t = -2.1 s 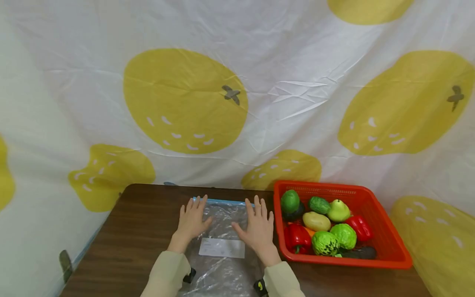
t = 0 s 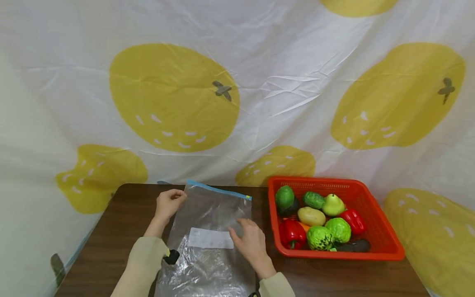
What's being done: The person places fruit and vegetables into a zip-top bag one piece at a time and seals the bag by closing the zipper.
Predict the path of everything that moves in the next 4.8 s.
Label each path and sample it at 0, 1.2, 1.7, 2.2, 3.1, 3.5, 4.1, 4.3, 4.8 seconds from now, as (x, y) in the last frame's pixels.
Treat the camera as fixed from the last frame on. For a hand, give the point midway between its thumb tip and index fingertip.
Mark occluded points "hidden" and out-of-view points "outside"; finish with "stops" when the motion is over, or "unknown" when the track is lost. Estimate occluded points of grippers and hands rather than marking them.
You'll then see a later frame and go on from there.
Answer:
clear zip-top bag with blue zipper: (211, 239) (173, 207) (185, 208) (185, 228) (199, 254) (196, 250) (180, 209) (179, 212) (188, 233)
left hand: (186, 192) (149, 166) (169, 201) (196, 246) (201, 218) (200, 196) (166, 181) (166, 186) (192, 221)
right hand: (231, 219) (224, 217) (226, 213) (229, 206) (214, 205) (204, 203) (199, 194) (204, 197) (214, 212)

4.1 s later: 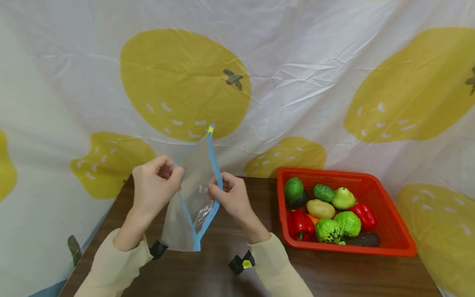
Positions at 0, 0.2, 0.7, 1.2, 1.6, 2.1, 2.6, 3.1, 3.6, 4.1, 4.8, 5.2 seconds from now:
clear zip-top bag with blue zipper: (191, 198) (190, 201) (197, 222) (192, 231) (192, 232) (197, 229) (197, 230) (205, 221) (204, 220) (204, 220) (205, 216) (205, 214)
left hand: (177, 171) (177, 175) (202, 210) (219, 222) (208, 208) (202, 201) (222, 221) (194, 200) (189, 197) (210, 202) (210, 197) (210, 196)
right hand: (209, 184) (213, 187) (223, 202) (232, 225) (241, 234) (243, 230) (240, 221) (249, 221) (249, 224) (247, 220) (288, 182) (285, 185)

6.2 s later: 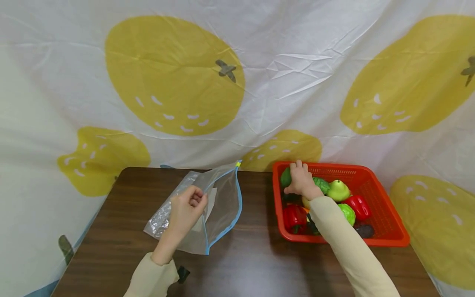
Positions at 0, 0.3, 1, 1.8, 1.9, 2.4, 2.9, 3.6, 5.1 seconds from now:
smooth green avocado: (288, 177) (282, 171) (223, 210) (210, 226) stops
red bell pepper: (295, 217) (295, 217) (295, 217) (295, 217) (295, 217) (295, 217) (295, 217) (294, 217) (295, 206)
right hand: (280, 176) (275, 170) (220, 204) (198, 216) (200, 216) (213, 218) (261, 205) (283, 204) (287, 199)

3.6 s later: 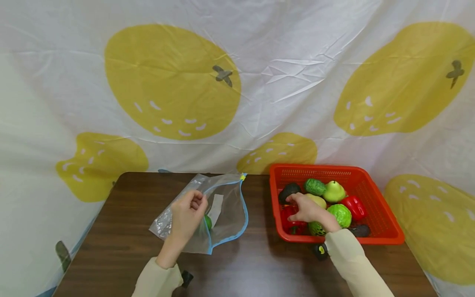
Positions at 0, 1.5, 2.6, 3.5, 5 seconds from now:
red bell pepper: (292, 217) (292, 206) (231, 215) (215, 211) (215, 208)
right hand: (280, 206) (285, 200) (227, 208) (213, 207) (283, 200)

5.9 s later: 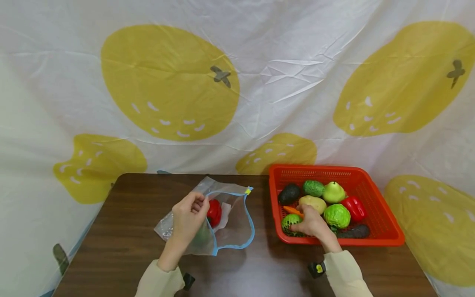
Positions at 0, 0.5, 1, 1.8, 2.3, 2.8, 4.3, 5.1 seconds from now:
green custard apple with dark spots: (293, 224) (293, 224) (293, 224) (270, 207) (223, 227) (203, 235) (213, 232) (213, 232)
right hand: (286, 214) (285, 217) (285, 217) (265, 201) (220, 218) (198, 223) (271, 185) (279, 179)

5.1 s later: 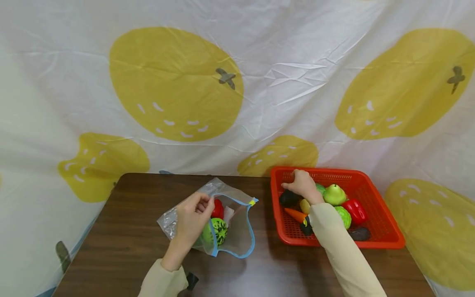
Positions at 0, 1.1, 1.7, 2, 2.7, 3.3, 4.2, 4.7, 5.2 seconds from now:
dark avocado: (289, 197) (286, 194) (285, 194) (288, 192) (287, 186) (256, 211) hidden hidden hidden
right hand: (281, 181) (280, 191) (280, 191) (282, 189) (279, 183) (250, 206) (198, 219) unknown

